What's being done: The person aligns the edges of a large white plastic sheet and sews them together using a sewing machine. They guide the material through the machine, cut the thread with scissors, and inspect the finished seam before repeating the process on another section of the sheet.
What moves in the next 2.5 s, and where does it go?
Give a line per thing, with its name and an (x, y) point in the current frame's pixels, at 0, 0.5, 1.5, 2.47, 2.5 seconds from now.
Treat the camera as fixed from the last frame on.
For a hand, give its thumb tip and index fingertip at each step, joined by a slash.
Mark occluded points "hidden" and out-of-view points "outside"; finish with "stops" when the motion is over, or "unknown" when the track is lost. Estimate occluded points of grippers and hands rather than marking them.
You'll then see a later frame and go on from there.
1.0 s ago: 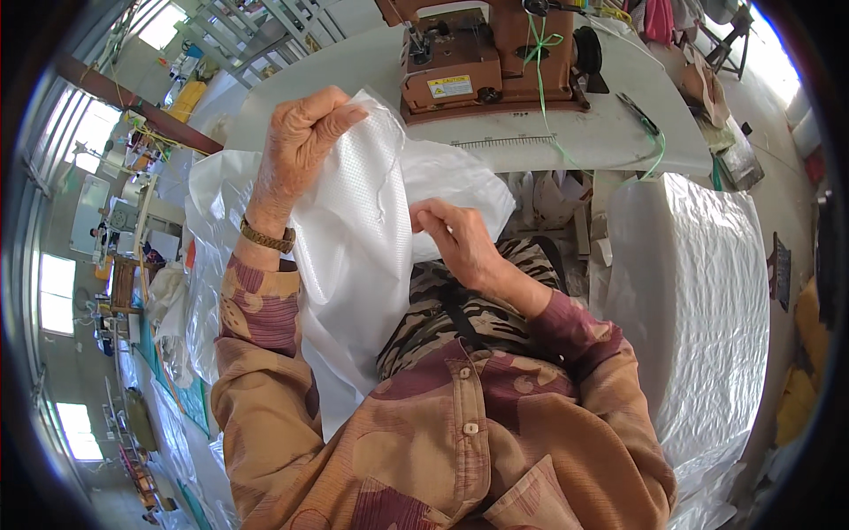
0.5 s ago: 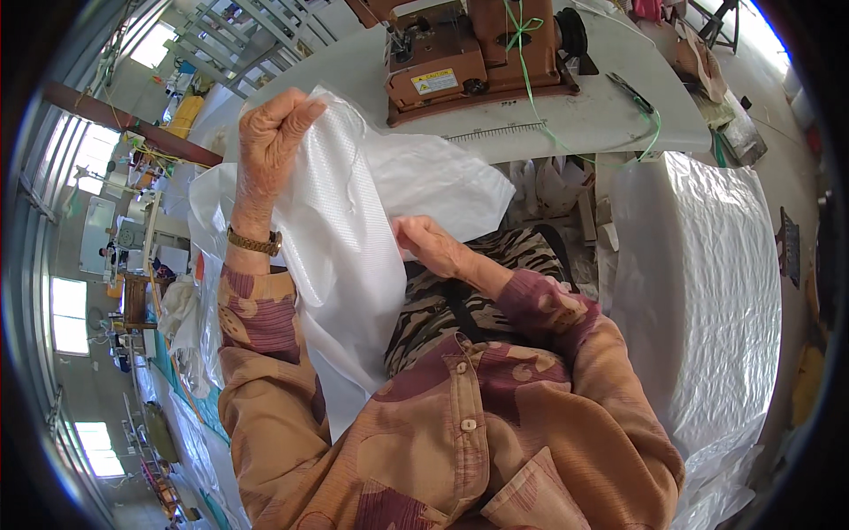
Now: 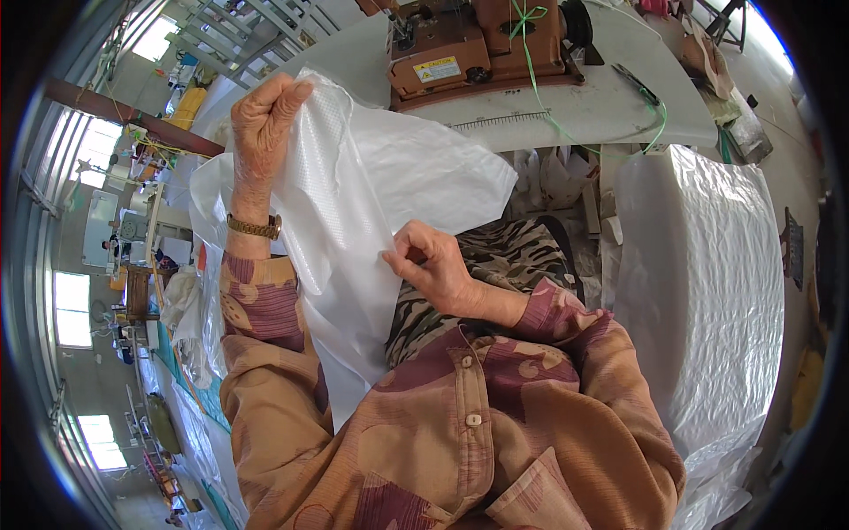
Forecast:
large white woven plastic sheet: (356, 215) (352, 222) (373, 259) (373, 271) (376, 272)
left hand: (310, 83)/(292, 107) (294, 91)/(284, 110) (194, 207)/(213, 184) (274, 255)/(252, 187) (289, 224)/(260, 170)
right hand: (386, 260)/(403, 259) (379, 267)/(385, 260) (466, 263)/(458, 254) (494, 240)/(496, 220) (495, 243)/(499, 225)

